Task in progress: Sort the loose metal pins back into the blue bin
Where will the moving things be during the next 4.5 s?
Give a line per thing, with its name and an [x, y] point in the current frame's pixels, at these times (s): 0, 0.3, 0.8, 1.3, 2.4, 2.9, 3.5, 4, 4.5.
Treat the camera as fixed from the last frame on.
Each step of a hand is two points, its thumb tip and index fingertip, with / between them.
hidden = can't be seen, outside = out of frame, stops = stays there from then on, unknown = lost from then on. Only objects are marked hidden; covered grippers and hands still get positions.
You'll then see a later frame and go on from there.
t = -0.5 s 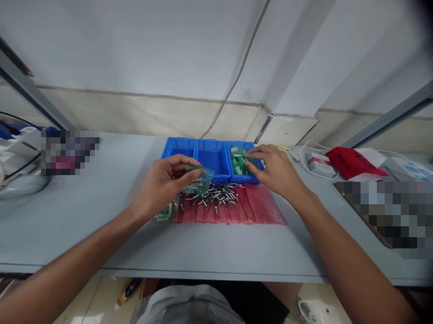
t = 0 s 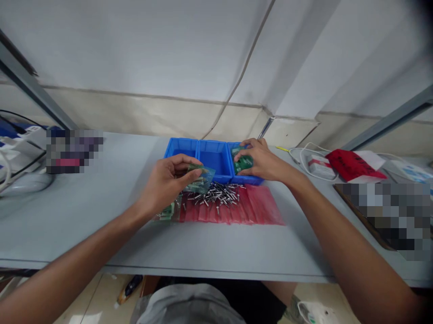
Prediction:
green plastic bag of small parts: [200, 181] [199, 179] [220, 208] [192, 222] [189, 216] [193, 212] stops
green plastic bag of small parts: [242, 159] [261, 147] [221, 178] [189, 192] [192, 190] stops
green plastic bag of small parts: hidden hidden hidden hidden hidden [241, 161] [243, 151] [243, 152] [244, 147]
left hand: [207, 171]/[202, 167] [206, 168]/[202, 165] [223, 197]/[219, 185] [185, 201]/[175, 185] [185, 230]/[193, 206] [189, 226]/[192, 205] [175, 211]/[178, 187] [181, 215]/[188, 195] [190, 210]/[197, 190]
right hand: [237, 173]/[235, 163] [252, 145]/[263, 144] [221, 168]/[233, 177] [198, 196]/[198, 197] [244, 163]/[238, 152] [238, 160]/[232, 151] [251, 146]/[245, 142] [252, 147]/[247, 143] [253, 144]/[252, 142]

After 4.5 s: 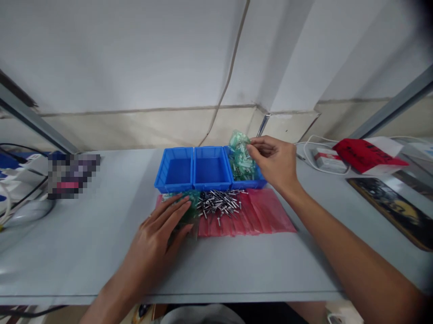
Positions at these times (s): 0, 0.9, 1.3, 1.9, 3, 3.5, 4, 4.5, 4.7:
green plastic bag of small parts: [240, 151] [222, 163] [203, 175] [202, 185] [213, 221] [210, 215] [208, 227] stops
green plastic bag of small parts: hidden hidden hidden hidden hidden hidden [242, 168] [238, 165] [224, 175]
left hand: [189, 225]/[194, 203] [207, 183]/[202, 167] [192, 173]/[191, 170] [208, 194]/[195, 163] [206, 244]/[216, 218] [201, 241]/[217, 223] [200, 239]/[213, 224] [226, 199]/[217, 170] [231, 183]/[221, 167]
right hand: [248, 147]/[247, 144] [229, 158]/[234, 157] [215, 170]/[222, 169] [213, 178]/[213, 173] [211, 203]/[210, 201] [249, 161]/[243, 159] [238, 168]/[232, 164] [241, 153]/[237, 157] [233, 164]/[227, 162]

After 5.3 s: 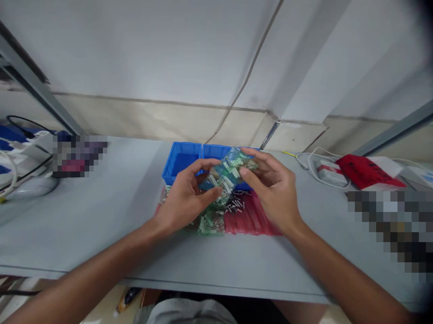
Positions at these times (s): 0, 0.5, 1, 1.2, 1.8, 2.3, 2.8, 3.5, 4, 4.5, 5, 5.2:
green plastic bag of small parts: [227, 176] [218, 182] [234, 209] [237, 209] [235, 218] stops
green plastic bag of small parts: hidden hidden hidden hidden [245, 167] [248, 168] [257, 153] [230, 184] [222, 185] [223, 185] [261, 200] [258, 210]
left hand: [227, 187]/[220, 165] [216, 171]/[210, 161] [230, 246]/[242, 223] [231, 241]/[243, 222] [236, 241]/[249, 219] [190, 162]/[199, 156] [198, 175]/[204, 166] [221, 192]/[218, 177] [219, 189]/[211, 180] [212, 181]/[211, 180] [257, 237]/[268, 222] [258, 240]/[267, 224]
right hand: [240, 170]/[241, 151] [228, 182]/[228, 156] [241, 208]/[229, 190] [247, 197]/[236, 181] [245, 177]/[232, 163] [248, 177]/[237, 160] [250, 157]/[254, 149] [229, 178]/[231, 174] [222, 180]/[226, 182] [231, 190]/[232, 165] [261, 206]/[249, 186] [273, 199]/[257, 180]

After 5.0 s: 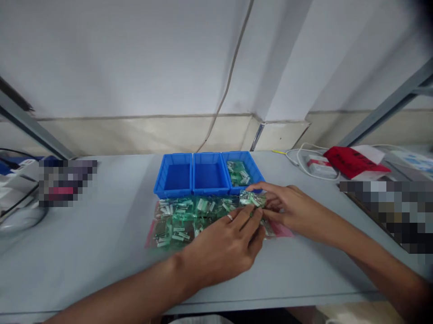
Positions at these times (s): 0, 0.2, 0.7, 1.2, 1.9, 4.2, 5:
green plastic bag of small parts: [253, 203] [251, 214] [247, 212] [251, 226] stops
green plastic bag of small parts: hidden hidden [236, 174] [237, 171] [218, 192] [273, 219] [273, 219]
green plastic bag of small parts: hidden hidden hidden hidden hidden [236, 171] [209, 190]
left hand: [254, 243]/[263, 226] [255, 245]/[263, 227] [264, 248]/[265, 219] [197, 182]/[205, 176] [211, 199]/[202, 185] [190, 194]/[200, 187] [192, 198]/[194, 187]
right hand: [255, 210]/[242, 190] [266, 201]/[248, 184] [238, 183]/[225, 170] [245, 166]/[233, 163] [223, 191]/[227, 188] [241, 180]/[231, 171] [206, 197]/[203, 193]

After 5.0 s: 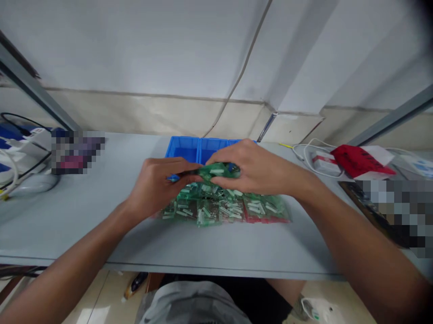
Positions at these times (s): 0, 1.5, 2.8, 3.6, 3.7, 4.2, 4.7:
green plastic bag of small parts: [216, 173] [214, 195] stops
left hand: [200, 177]/[203, 167] [200, 163]/[202, 157] [198, 180]/[210, 176] [203, 179]/[208, 172] [202, 177]/[216, 167] [194, 177]/[211, 171] [204, 181]/[209, 176]
right hand: [213, 178]/[211, 175] [242, 162]/[231, 157] [240, 188]/[231, 183] [234, 204]/[222, 188] [230, 207]/[214, 190] [229, 213]/[216, 188] [227, 212]/[216, 203]

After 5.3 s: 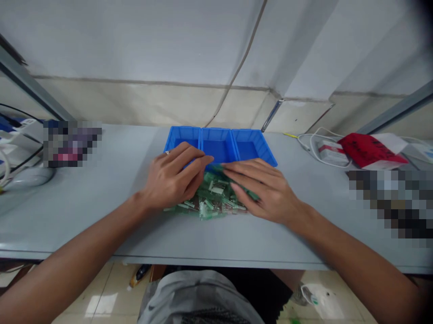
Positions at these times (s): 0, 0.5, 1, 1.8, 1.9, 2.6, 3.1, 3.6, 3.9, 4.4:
green plastic bag of small parts: [210, 209] [210, 209] [210, 209] [210, 209] [210, 209] [215, 234] [215, 244] [257, 195] [245, 172] [233, 176]
green plastic bag of small parts: hidden hidden hidden [209, 169] [209, 169] [206, 169] [202, 158] [214, 181] [207, 181] hidden
left hand: [199, 168]/[213, 160] [207, 167]/[216, 156] [215, 168]/[222, 161] [204, 155]/[212, 150] [188, 142]/[195, 141] [207, 169]/[213, 152] [203, 160]/[213, 147] [219, 193]/[224, 184] [215, 180]/[227, 151] [208, 173]/[231, 164]
right hand: [235, 186]/[221, 175] [239, 182]/[236, 152] [242, 177]/[234, 168] [236, 178]/[221, 169] [237, 176]/[224, 171] [214, 249]/[200, 241] [221, 256]/[201, 267] [248, 205]/[241, 201] [241, 187]/[247, 153] [241, 173]/[243, 155]

